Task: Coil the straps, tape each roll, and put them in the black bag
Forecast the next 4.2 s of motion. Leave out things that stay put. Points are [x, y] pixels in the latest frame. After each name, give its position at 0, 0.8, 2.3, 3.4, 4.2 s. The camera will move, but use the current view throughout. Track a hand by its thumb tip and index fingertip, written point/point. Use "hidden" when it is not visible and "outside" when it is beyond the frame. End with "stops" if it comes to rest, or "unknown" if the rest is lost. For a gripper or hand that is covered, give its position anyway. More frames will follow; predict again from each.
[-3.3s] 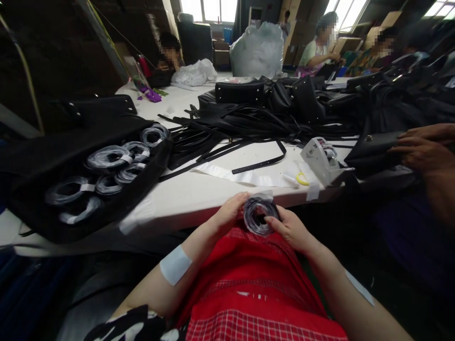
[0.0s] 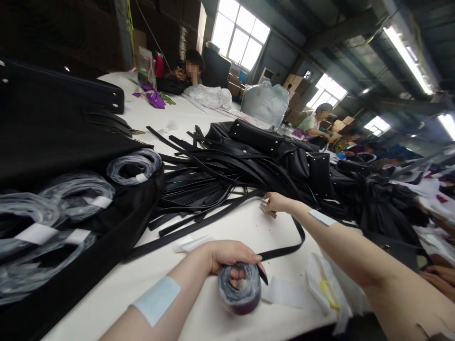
black strap in clear plastic sleeve, coiled: [240, 287] [241, 283] outside outside outside
small tan and white paper strip: [264, 204] [324, 278] outside outside outside
left hand: [261, 261]/[265, 279] [261, 263]/[263, 274] outside outside outside
right hand: [264, 211]/[263, 204] [317, 259]/[313, 257] outside outside outside

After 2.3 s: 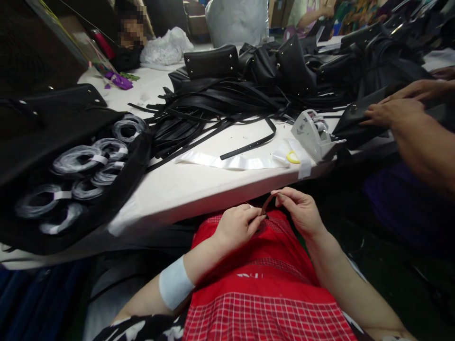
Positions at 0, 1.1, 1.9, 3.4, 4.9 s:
black strap in clear plastic sleeve, coiled: [259, 218] [232, 232] [244, 242] [245, 249] [243, 250]
small tan and white paper strip: [267, 202] [259, 207] [264, 208] [256, 224] [257, 213]
left hand: [264, 216]/[264, 218] [236, 213]/[238, 214] [253, 220]/[256, 222] [251, 224]/[254, 235] [246, 227]/[252, 233]
right hand: [278, 196]/[272, 195] [261, 212]/[262, 216] [261, 207]/[257, 208] [260, 223]/[264, 232] [261, 219]/[263, 229]

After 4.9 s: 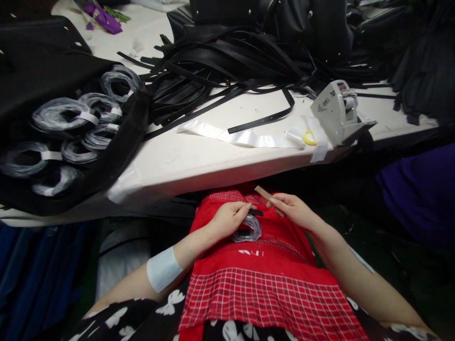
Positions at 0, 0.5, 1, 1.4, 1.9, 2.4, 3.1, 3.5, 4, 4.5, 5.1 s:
black strap in clear plastic sleeve, coiled: [247, 227] [242, 175] [254, 178] [251, 178] [249, 185] [245, 217] [257, 230] [256, 230] [255, 230] [255, 217] [254, 222]
small tan and white paper strip: [265, 194] [244, 197] [247, 193] [247, 193] [237, 175] [242, 192] [258, 218] [256, 220] [256, 217] [256, 203] [257, 206]
left hand: [253, 206]/[257, 212] [237, 174]/[241, 167] [248, 179]/[251, 172] [244, 176]/[251, 172] [241, 178]/[248, 177] [249, 198]/[255, 201] [263, 213]/[257, 230] [260, 212]/[255, 226] [261, 211]/[256, 224] [258, 201]/[253, 216] [261, 202]/[255, 200]
right hand: [271, 200]/[270, 210] [244, 193]/[245, 207] [246, 184]/[245, 191] [247, 188]/[247, 193] [246, 194]/[245, 201] [257, 222]/[247, 210] [255, 202]/[254, 208] [254, 206]/[257, 211] [253, 204]/[256, 207] [259, 190]/[259, 195] [257, 203]/[259, 206]

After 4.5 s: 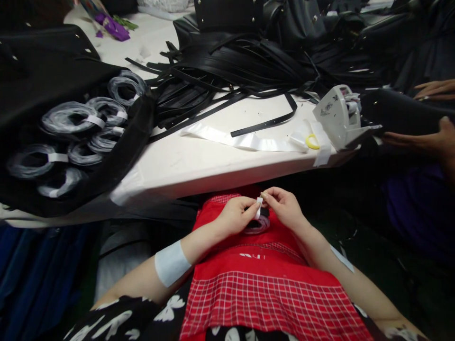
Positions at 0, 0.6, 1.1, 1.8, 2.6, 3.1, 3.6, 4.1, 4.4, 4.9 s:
black strap in clear plastic sleeve, coiled: [257, 222] [256, 227] [254, 230] [258, 239] [250, 203] [254, 203] [247, 195] [257, 194] [262, 194] [262, 179]
small tan and white paper strip: [259, 207] [259, 211] [257, 209] [262, 222] [255, 196] [255, 188] [246, 188] [253, 188] [257, 189] [263, 180]
left hand: [261, 206]/[255, 220] [263, 206]/[257, 204] [266, 215]/[261, 219] [269, 234]/[264, 232] [258, 201]/[264, 197] [263, 189]/[268, 191] [251, 182]/[249, 178] [260, 181]/[258, 180] [266, 182]/[264, 180] [263, 181]/[264, 168]
right hand: [261, 194]/[262, 199] [259, 208]/[262, 210] [262, 208]/[258, 210] [260, 223]/[264, 223] [265, 206]/[252, 196] [266, 205]/[252, 188] [355, 141]/[353, 132] [369, 122]/[365, 126] [369, 135]/[365, 138] [312, 169]/[304, 173]

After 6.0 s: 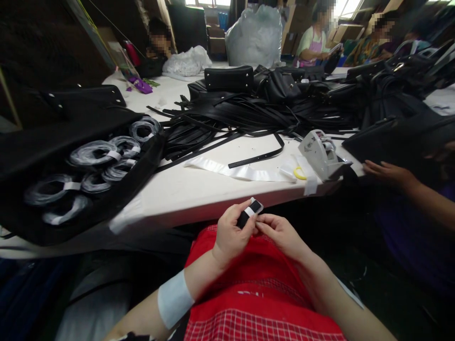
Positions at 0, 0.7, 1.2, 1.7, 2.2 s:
black strap in clear plastic sleeve, coiled: [250, 213] [249, 209] [93, 161] [94, 170] [94, 170]
small tan and white paper strip: [250, 212] [249, 209] [171, 188] [112, 173] [112, 173]
left hand: [254, 216]/[254, 203] [246, 220]/[247, 201] [112, 175]/[111, 160] [65, 188]/[3, 176] [20, 193]/outside

